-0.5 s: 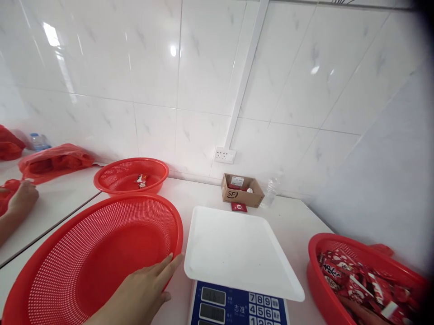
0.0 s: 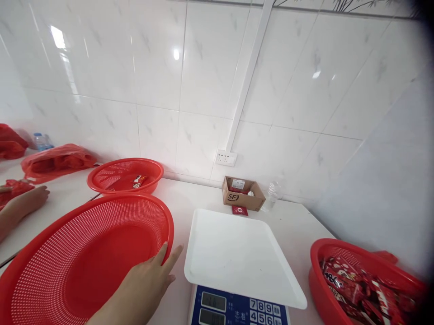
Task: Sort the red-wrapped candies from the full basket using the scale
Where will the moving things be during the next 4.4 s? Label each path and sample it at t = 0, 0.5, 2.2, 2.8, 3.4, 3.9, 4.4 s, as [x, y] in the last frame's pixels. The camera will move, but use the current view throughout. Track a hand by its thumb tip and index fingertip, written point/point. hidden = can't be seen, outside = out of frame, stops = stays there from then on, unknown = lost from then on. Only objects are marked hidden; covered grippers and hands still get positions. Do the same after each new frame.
red plastic colander basket: [95, 260] [194, 253] stops
left hand: [166, 270]/[179, 246] [204, 318]/[218, 288] unknown

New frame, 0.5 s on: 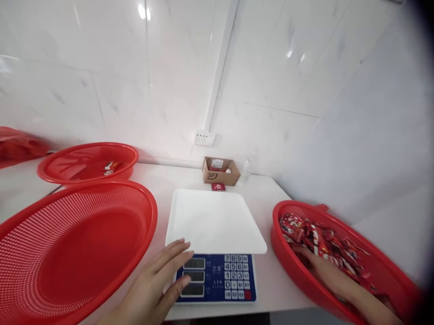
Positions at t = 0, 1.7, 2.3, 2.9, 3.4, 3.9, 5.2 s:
right hand: [301, 256]/[292, 251] [267, 229]/[265, 211] [284, 240]/[278, 238] [292, 239]/[286, 232] [301, 260]/[303, 244] [302, 256]/[302, 249] [223, 219]/[216, 211]

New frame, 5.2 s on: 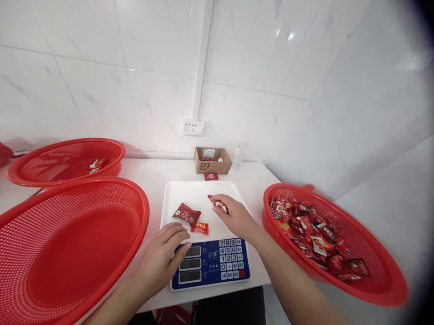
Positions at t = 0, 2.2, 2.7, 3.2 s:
long dark red candy packet: hidden hidden [317, 245] [300, 224]
left hand: [187, 244]/[192, 240] [179, 259]/[186, 256] [176, 262]/[183, 259] [179, 264]/[186, 261]

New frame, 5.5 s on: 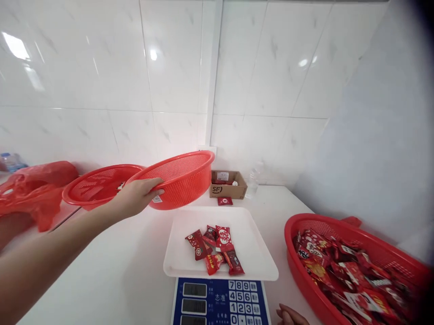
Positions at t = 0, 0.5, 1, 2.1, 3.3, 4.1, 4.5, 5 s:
red plastic colander basket: [174, 181] [168, 187] [162, 187] [151, 190] stops
bright red candy with yellow lettering: [214, 263] [214, 263] [214, 263] [214, 263] [214, 263] [214, 263] [211, 260] [191, 221]
small dark red candy: [210, 234] [210, 234] [210, 234] [210, 234] [210, 234] [184, 191] [161, 200] [161, 200]
left hand: [162, 188]/[156, 195] [156, 207]/[162, 211] [152, 210]/[161, 211] [170, 207]/[176, 200] [193, 215]/[193, 199] [186, 197]/[189, 194] [216, 268]/[221, 251] [188, 225]/[197, 225]

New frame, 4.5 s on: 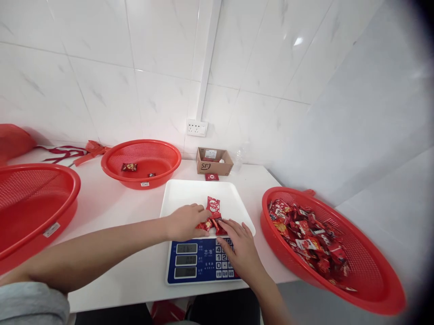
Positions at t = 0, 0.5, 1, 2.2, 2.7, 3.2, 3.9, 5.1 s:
bright red candy with yellow lettering: [203, 225] [186, 192] [147, 157] stops
red KitKat packet: [213, 206] [213, 206] [213, 206] [216, 229] [212, 243] hidden hidden hidden
long dark red candy packet: [219, 226] [219, 226] [219, 226] [226, 233] [228, 245] [190, 199] [158, 159] [158, 159]
left hand: [207, 231]/[211, 217] [180, 197]/[189, 197] [187, 190]/[198, 183] [215, 239]/[219, 227] [224, 257]/[213, 256] [160, 155]/[173, 162] [153, 165]/[167, 161] [161, 175]/[161, 170]
right hand: [219, 236]/[216, 222] [219, 236]/[217, 222] [219, 236]/[217, 222] [225, 234]/[218, 229] [224, 246]/[222, 252] [257, 244]/[252, 235] unknown

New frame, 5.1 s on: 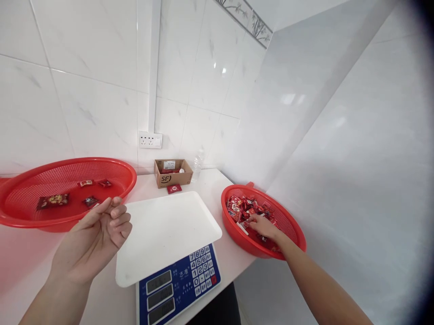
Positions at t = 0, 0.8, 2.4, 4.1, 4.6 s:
red and black candy: hidden [186, 215] [153, 244] stops
bright red candy with yellow lettering: hidden [182, 205] [149, 228] stops
left hand: [114, 207]/[113, 201] [112, 206]/[112, 204] [134, 211]/[138, 215] [138, 213]/[139, 215] [139, 214]/[140, 218]
right hand: [244, 221]/[246, 222] [186, 192]/[186, 191] [170, 222]/[168, 217] unknown

